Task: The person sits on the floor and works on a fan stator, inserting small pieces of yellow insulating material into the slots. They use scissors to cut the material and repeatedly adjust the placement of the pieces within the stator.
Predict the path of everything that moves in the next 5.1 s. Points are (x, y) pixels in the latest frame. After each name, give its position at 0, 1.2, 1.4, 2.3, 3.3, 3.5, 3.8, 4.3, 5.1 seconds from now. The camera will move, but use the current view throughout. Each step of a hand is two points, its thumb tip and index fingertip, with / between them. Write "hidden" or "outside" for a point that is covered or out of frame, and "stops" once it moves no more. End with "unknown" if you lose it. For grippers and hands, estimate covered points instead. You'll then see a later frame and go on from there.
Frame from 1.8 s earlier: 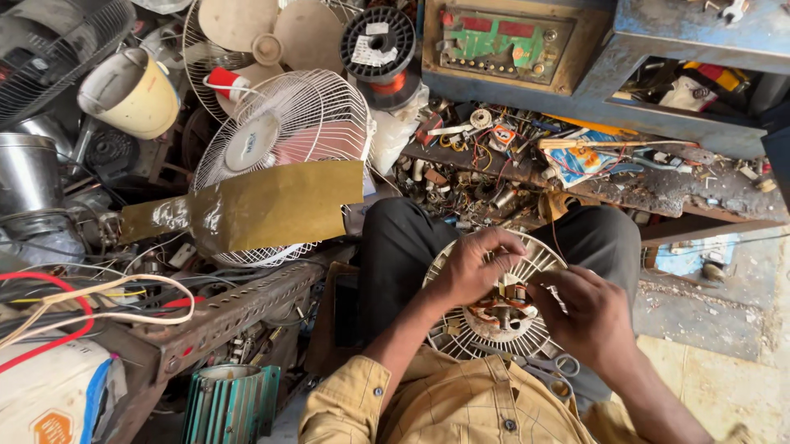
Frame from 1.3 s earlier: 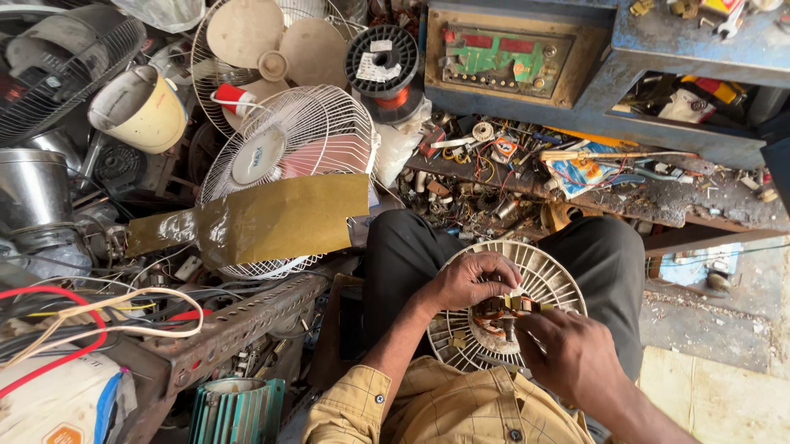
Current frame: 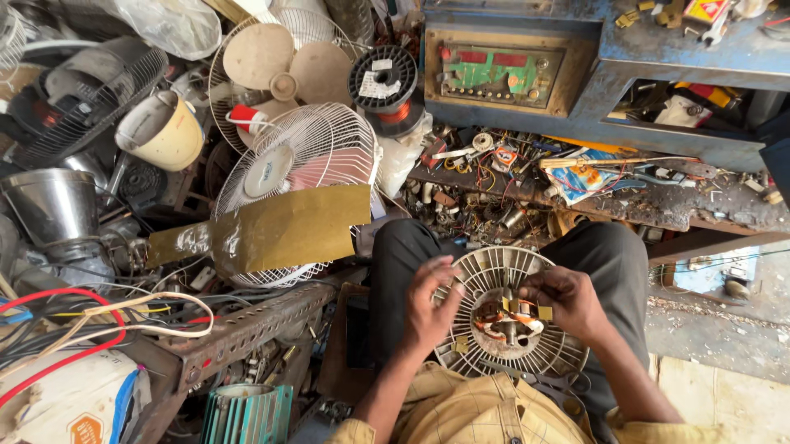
fan stator with copper windings: (509, 317) (506, 316) (508, 317) (507, 314) (502, 323) (527, 329) (522, 330) (503, 329) (522, 327)
left hand: (461, 284)/(459, 275) (467, 290)/(466, 279) (468, 291)/(467, 279) (469, 287)/(468, 277) (518, 304)/(522, 300) (522, 322)/(528, 319) (520, 340)/(512, 331) (523, 309)/(525, 303) (522, 288)/(528, 284)
right hand: (524, 289)/(522, 284) (521, 281)/(523, 279) (522, 281)/(524, 279) (522, 280)/(524, 277) (514, 335)/(509, 333) (557, 388)/(548, 373) (553, 307)/(553, 308) (538, 352)/(526, 338) (546, 377)/(539, 366)

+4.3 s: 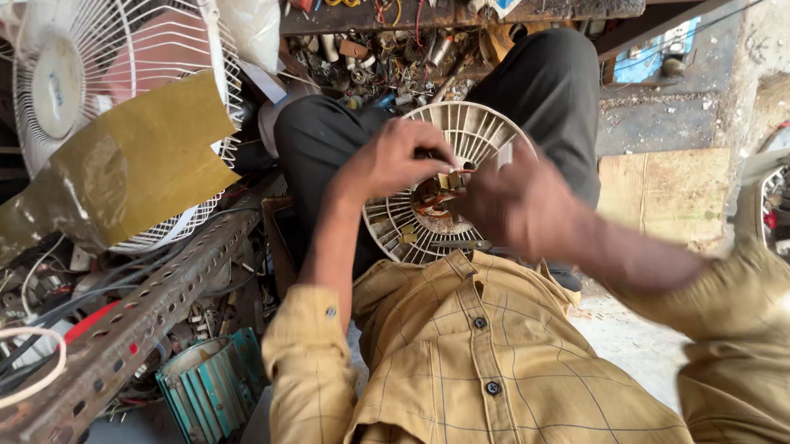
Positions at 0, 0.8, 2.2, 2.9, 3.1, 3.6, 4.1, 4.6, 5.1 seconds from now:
fan stator with copper windings: (444, 194) (463, 193) (477, 195) (475, 193) (461, 196) (469, 193) (476, 198) (458, 196) (455, 201)
thin copper wire: hidden hidden (538, 75) (511, 83) (505, 81) (488, 73) (539, 80) hidden hidden
left hand: (460, 170)/(461, 161) (453, 153)/(459, 145) (472, 213)/(461, 214) (471, 216)/(471, 186) (466, 140)/(453, 131) (457, 210)/(460, 207) (471, 211)/(482, 200) (455, 160)/(460, 155) (479, 143)/(465, 132)
right hand: (484, 213)/(469, 203) (495, 238)/(486, 230) (514, 169)/(517, 176) (504, 146)/(512, 141) (487, 110)/(492, 110) (487, 135)/(490, 131) (523, 184)/(516, 184) (499, 235)/(491, 233) (493, 106)/(494, 113)

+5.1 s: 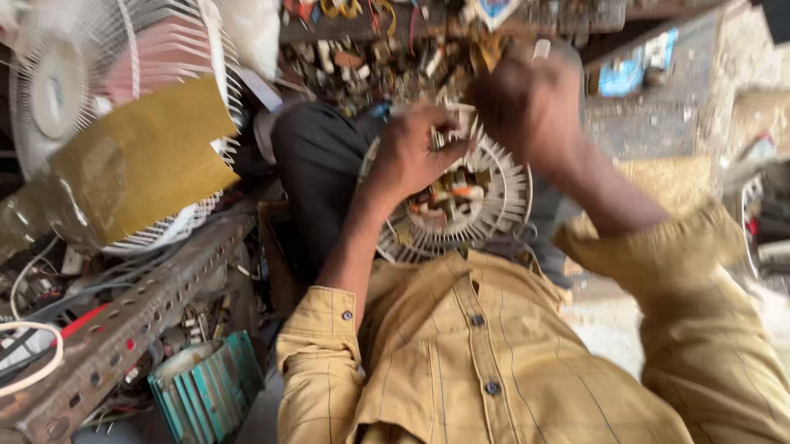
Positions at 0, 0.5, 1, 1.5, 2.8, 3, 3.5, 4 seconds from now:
fan stator with copper windings: (447, 197) (464, 186) (461, 192) (450, 193) (445, 189) (447, 191) (452, 182) (452, 182)
left hand: (469, 140)/(455, 130) (439, 185)/(442, 180) (466, 208)/(463, 202) (435, 142)/(432, 139) (446, 201)/(423, 152) (444, 213)/(421, 169) (427, 203)/(430, 188) (436, 197)/(429, 166)
right hand: (481, 105)/(482, 112) (474, 121)/(476, 113) (497, 166)/(504, 163) (482, 245)/(470, 235) (478, 118)/(479, 120) (489, 119)/(485, 128) (446, 206)/(439, 166) (443, 204)/(437, 168)

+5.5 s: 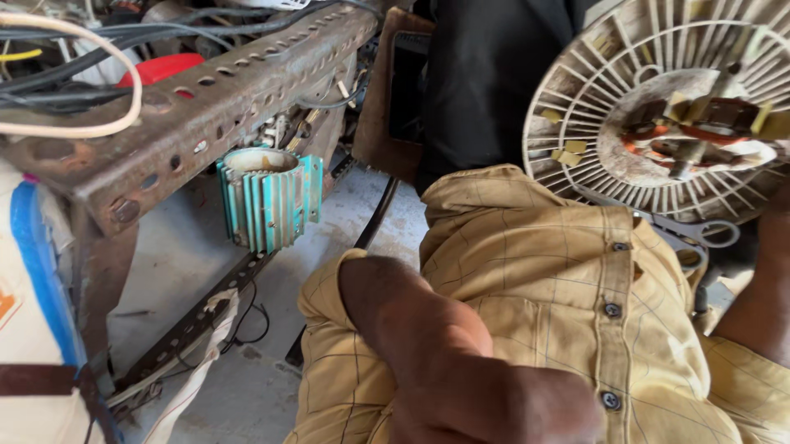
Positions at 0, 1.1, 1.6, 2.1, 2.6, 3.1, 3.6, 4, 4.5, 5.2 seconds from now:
gray-handled scissors: (673, 232) (673, 232) (673, 232) (673, 232) (731, 221) (686, 215) (508, 148) (516, 131) (504, 109) (503, 99)
left hand: outside outside outside outside outside outside (466, 6)/outside (471, 3)/outside (468, 9)/outside (475, 13)/outside

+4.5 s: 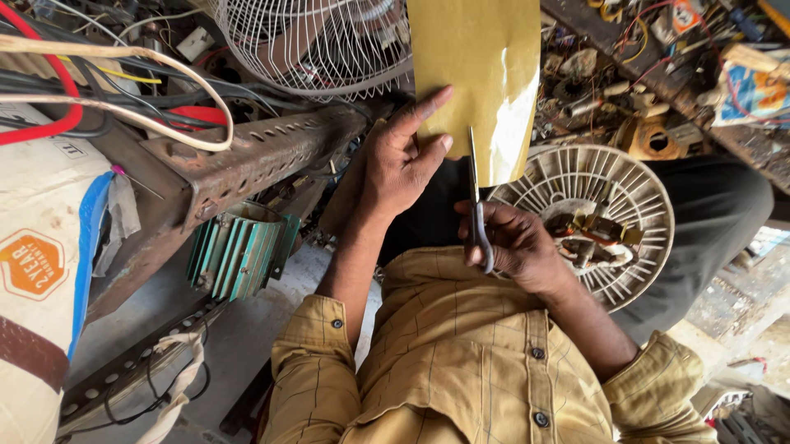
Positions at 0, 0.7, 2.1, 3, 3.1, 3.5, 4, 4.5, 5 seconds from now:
yellow insulation sheet: (476, 74) (477, 42) outside (531, 64) (528, 72) (527, 64) (525, 54) (531, 59) (530, 61)
gray-handled scissors: (478, 207) (477, 201) (498, 240) (454, 223) (452, 224) (448, 224) (448, 221) (446, 212) (448, 210)
left hand: (447, 140)/(445, 90) (452, 143)/(454, 92) (383, 80)/(383, 61) (411, 119)/(401, 93) (414, 118)/(404, 96) (411, 112)/(402, 90) (406, 112)/(396, 90) (419, 119)/(409, 98) (420, 126)/(409, 103)
right hand: (473, 256)/(460, 208) (468, 246)/(461, 199) (492, 276)/(475, 222) (487, 270)/(452, 219) (482, 270)/(449, 218) (485, 268)/(448, 221) (480, 268)/(444, 218) (465, 255)/(444, 206) (456, 258)/(441, 205)

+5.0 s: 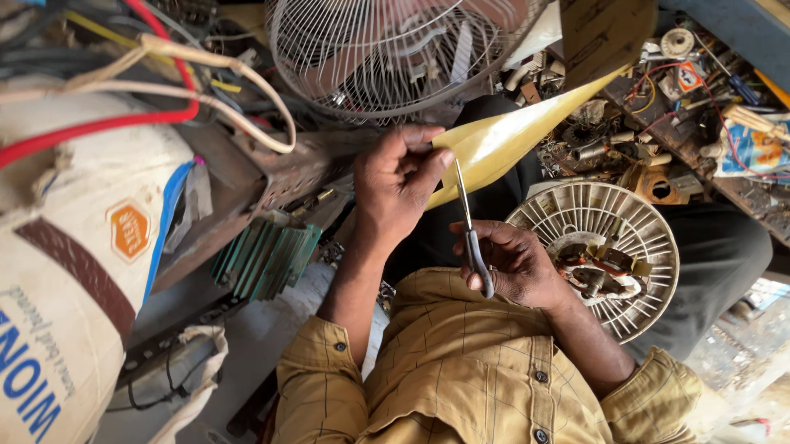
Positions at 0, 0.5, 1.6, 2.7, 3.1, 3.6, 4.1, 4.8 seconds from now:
yellow insulation sheet: (555, 105) (565, 108) (580, 93) (523, 118) (516, 122) (576, 100) (585, 64) (495, 123)
gray-handled scissors: (472, 232) (469, 229) (473, 207) (486, 252) (497, 269) (477, 209) (480, 221) (497, 251)
left hand: (449, 153)/(441, 133) (449, 162)/(442, 142) (460, 163)/(455, 143) (453, 152)/(452, 145) (449, 141)/(450, 144) (486, 205)/(496, 171) (485, 190)/(497, 170) (447, 149)/(448, 137)
right hand: (470, 281)/(459, 229) (467, 279)/(455, 229) (467, 252)/(461, 205) (508, 301)/(470, 254) (511, 324)/(480, 268) (499, 256)/(494, 202) (512, 255)/(493, 211) (579, 361)/(573, 328)

